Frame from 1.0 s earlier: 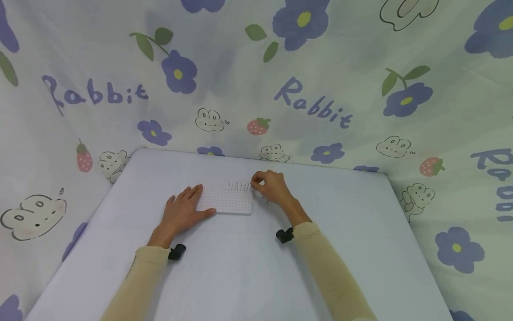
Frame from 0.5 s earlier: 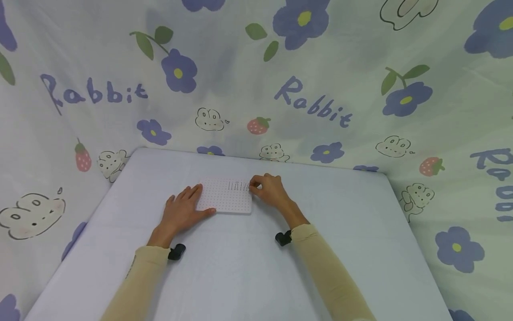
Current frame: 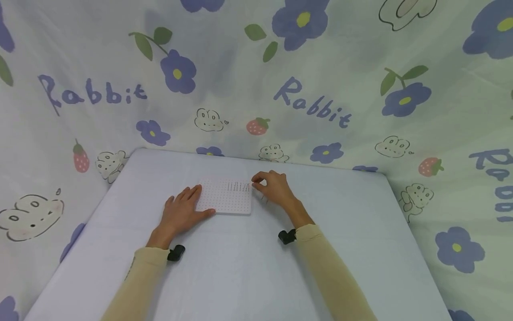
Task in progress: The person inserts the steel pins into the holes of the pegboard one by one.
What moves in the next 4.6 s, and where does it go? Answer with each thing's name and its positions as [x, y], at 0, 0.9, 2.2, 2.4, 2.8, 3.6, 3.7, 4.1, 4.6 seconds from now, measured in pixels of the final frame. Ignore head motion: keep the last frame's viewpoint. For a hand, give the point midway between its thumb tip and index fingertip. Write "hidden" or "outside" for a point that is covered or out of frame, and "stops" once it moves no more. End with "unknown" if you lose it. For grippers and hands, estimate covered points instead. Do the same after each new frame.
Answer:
thin steel pin: hidden [268, 198] [268, 200] [268, 200] [270, 189] [257, 169] [256, 172] [252, 186] [250, 189]
right hand: [244, 183] [255, 187] [263, 200] [263, 201] [261, 191] [247, 173] [247, 175] [243, 185] [242, 190]

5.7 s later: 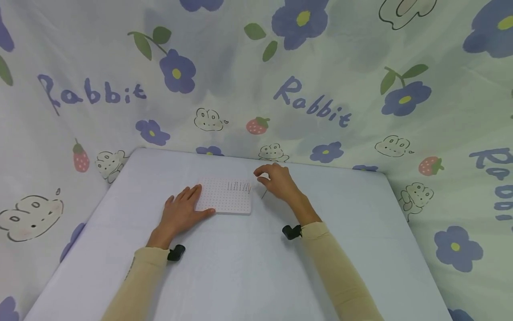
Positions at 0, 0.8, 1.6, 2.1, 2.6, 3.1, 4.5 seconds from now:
thin steel pin: [265, 193] [264, 194] [263, 195] [262, 182] [256, 189] [253, 192] [250, 192]
right hand: [247, 178] [255, 193] [259, 194] [253, 183] [248, 186] [245, 193] [241, 194]

